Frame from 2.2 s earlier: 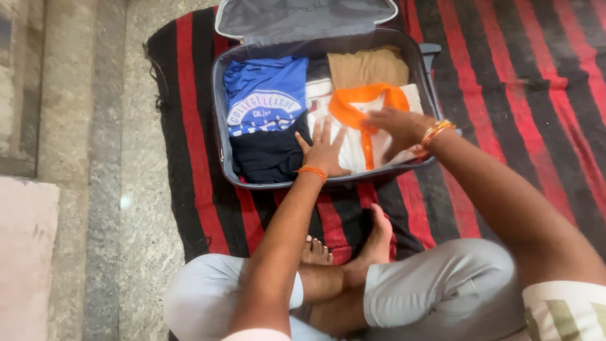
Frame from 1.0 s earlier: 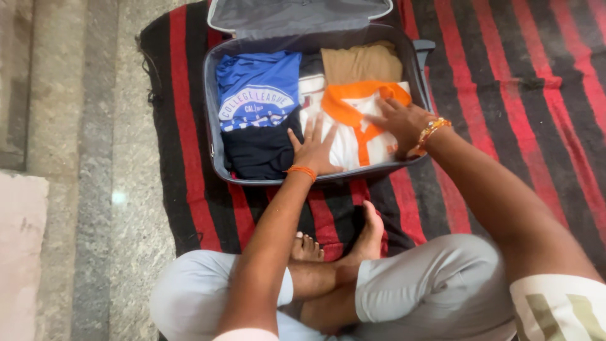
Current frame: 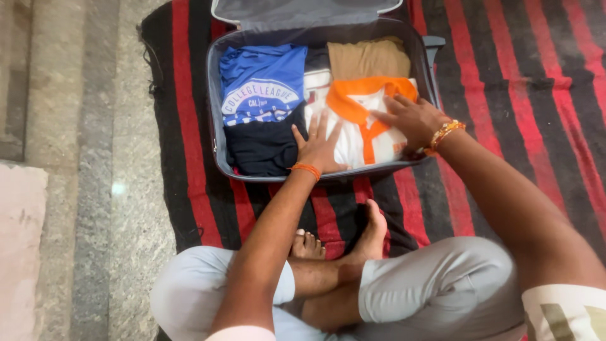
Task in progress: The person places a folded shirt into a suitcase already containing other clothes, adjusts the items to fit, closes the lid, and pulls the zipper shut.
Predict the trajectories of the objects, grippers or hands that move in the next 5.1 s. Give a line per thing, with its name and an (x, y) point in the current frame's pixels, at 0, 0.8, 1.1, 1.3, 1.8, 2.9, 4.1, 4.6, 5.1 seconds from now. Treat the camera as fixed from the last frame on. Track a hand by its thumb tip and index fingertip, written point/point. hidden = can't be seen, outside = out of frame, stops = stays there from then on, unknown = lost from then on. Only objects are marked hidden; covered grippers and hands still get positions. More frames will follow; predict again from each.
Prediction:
left hand: (346, 172)/(340, 120) (347, 171)/(340, 120) (347, 172)/(341, 120) (347, 171)/(340, 119) (347, 171)/(338, 119) (349, 172)/(340, 120) (346, 172)/(336, 121) (318, 129)/(310, 95) (287, 89)/(271, 78)
right hand: (396, 151)/(369, 112) (407, 147)/(375, 112) (396, 148)/(373, 114) (398, 146)/(370, 111) (394, 145)/(373, 111) (367, 118)/(392, 81) (358, 66)/(377, 45) (325, 105)/(327, 70) (319, 116)/(325, 81)

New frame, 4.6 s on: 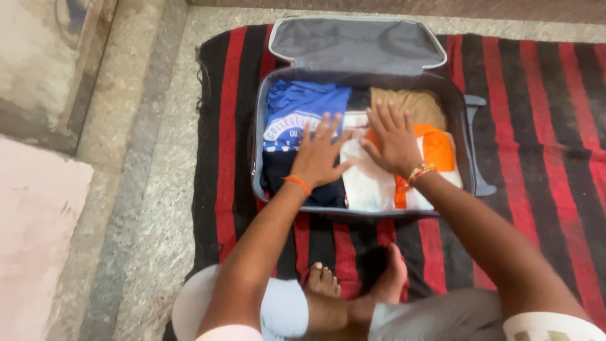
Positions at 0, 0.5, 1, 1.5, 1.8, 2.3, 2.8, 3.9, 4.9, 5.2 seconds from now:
maroon suitcase lid with grey lining: (357, 44) (357, 44) (357, 44) (357, 44) (357, 44) (357, 44) (357, 44) (344, 46) outside outside
left hand: (353, 163)/(350, 129) (328, 120)/(313, 107) (336, 108)/(310, 84) (356, 134)/(348, 110) (338, 221)/(337, 201) (344, 204)/(338, 203) (357, 225)/(347, 210) (331, 217)/(332, 213) (327, 218)/(330, 210) (329, 216)/(330, 208)
right hand: (364, 141)/(370, 109) (355, 150)/(366, 118) (356, 152)/(367, 122) (358, 147)/(368, 116) (368, 151)/(375, 116) (418, 201)/(424, 202) (406, 183)/(415, 182) (428, 51)/(437, 54) (438, 45)/(444, 38) (441, 41)/(450, 29)

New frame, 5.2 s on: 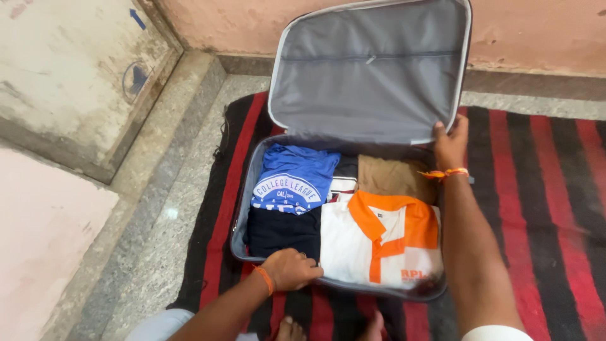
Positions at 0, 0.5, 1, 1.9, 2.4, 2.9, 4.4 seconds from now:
maroon suitcase lid with grey lining: (369, 70) (373, 62) (376, 61) (359, 206) (337, 212) (329, 208) (340, 207)
left hand: (312, 281)/(314, 273) (312, 280)/(313, 270) (323, 274)/(317, 263) (326, 285)/(322, 271) (300, 261)/(299, 244) (254, 232)/(254, 235) (268, 200)/(255, 184)
right hand: (438, 124)/(448, 115) (434, 129)/(446, 117) (434, 140)/(444, 119) (447, 247)/(454, 218) (483, 248)/(468, 231) (428, 263)/(451, 237) (436, 233)/(465, 219)

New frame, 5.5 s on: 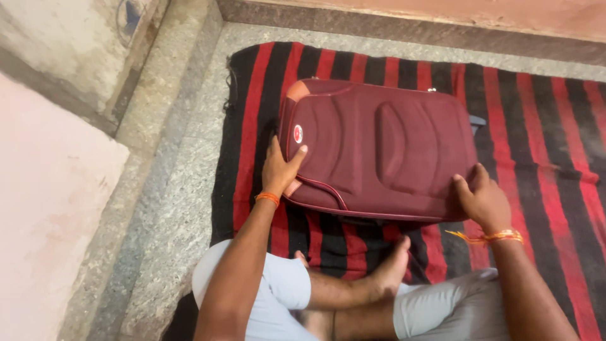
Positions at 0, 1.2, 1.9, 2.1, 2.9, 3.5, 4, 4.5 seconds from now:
metal zipper pull: (315, 79) hidden hidden hidden hidden hidden (319, 94) (314, 96)
left hand: (305, 148)/(273, 135) (310, 149)/(273, 134) (307, 152)/(279, 128) (303, 147)/(283, 132) (323, 87)/(311, 95) (323, 100)/(327, 99) (318, 94)/(315, 95) (311, 95)/(313, 99)
right hand: (455, 177)/(482, 163) (440, 184)/(473, 165) (346, 169)/(362, 133) (340, 171)/(356, 141) (346, 200)/(359, 174) (340, 211)/(357, 177) stops

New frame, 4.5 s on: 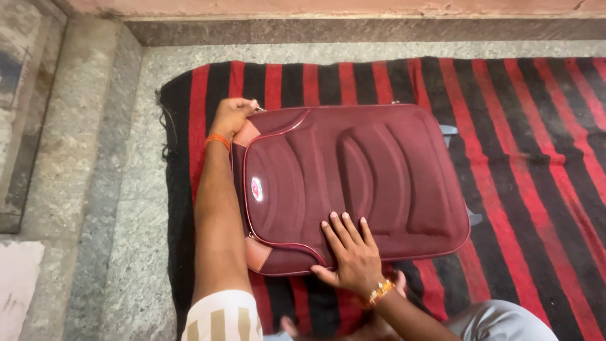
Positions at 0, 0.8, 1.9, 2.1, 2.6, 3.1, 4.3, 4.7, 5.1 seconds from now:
metal zipper pull: (259, 109) (258, 111) (259, 110) (257, 108) (237, 113) (222, 164) (210, 220) (214, 219) (216, 240)
left hand: (255, 103)/(258, 107) (253, 112)/(258, 109) (248, 107)/(246, 110) (244, 106)/(243, 109) (223, 116)/(229, 119) (209, 173)/(219, 168) (207, 226)/(210, 219) (208, 222)/(213, 215) (213, 244)/(213, 238)
right hand: (312, 265)/(326, 221) (313, 268)/(328, 222) (309, 263)/(322, 219) (309, 262)/(323, 218) (310, 264)/(325, 220) (310, 267)/(325, 222) (355, 273)/(335, 239) (358, 274)/(341, 238) (359, 274)/(341, 237)

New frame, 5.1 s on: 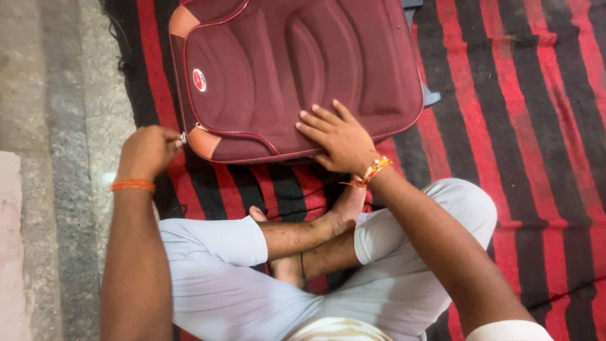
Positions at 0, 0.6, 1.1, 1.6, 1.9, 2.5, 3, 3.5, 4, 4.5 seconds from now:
metal zipper pull: (182, 138) (195, 158) (233, 162) (251, 166) (257, 167) (253, 167) (254, 164) (255, 169) (257, 170) (271, 166)
left hand: (179, 141)/(179, 137) (191, 162)/(190, 161) (235, 175)/(235, 178) (253, 172)/(252, 176) (263, 172)/(258, 180) (259, 168)/(257, 174) (261, 170)/(256, 172) (247, 166)/(248, 173) (236, 155)/(244, 172) (236, 153)/(242, 170)
right hand: (320, 159)/(298, 122) (318, 159)/(302, 122) (313, 159)/(299, 122) (313, 159)/(300, 122) (314, 159)/(300, 122) (283, 168)/(313, 157) (262, 166)/(269, 183) (259, 167)/(257, 183) (264, 174)/(262, 179) (277, 170)/(275, 175)

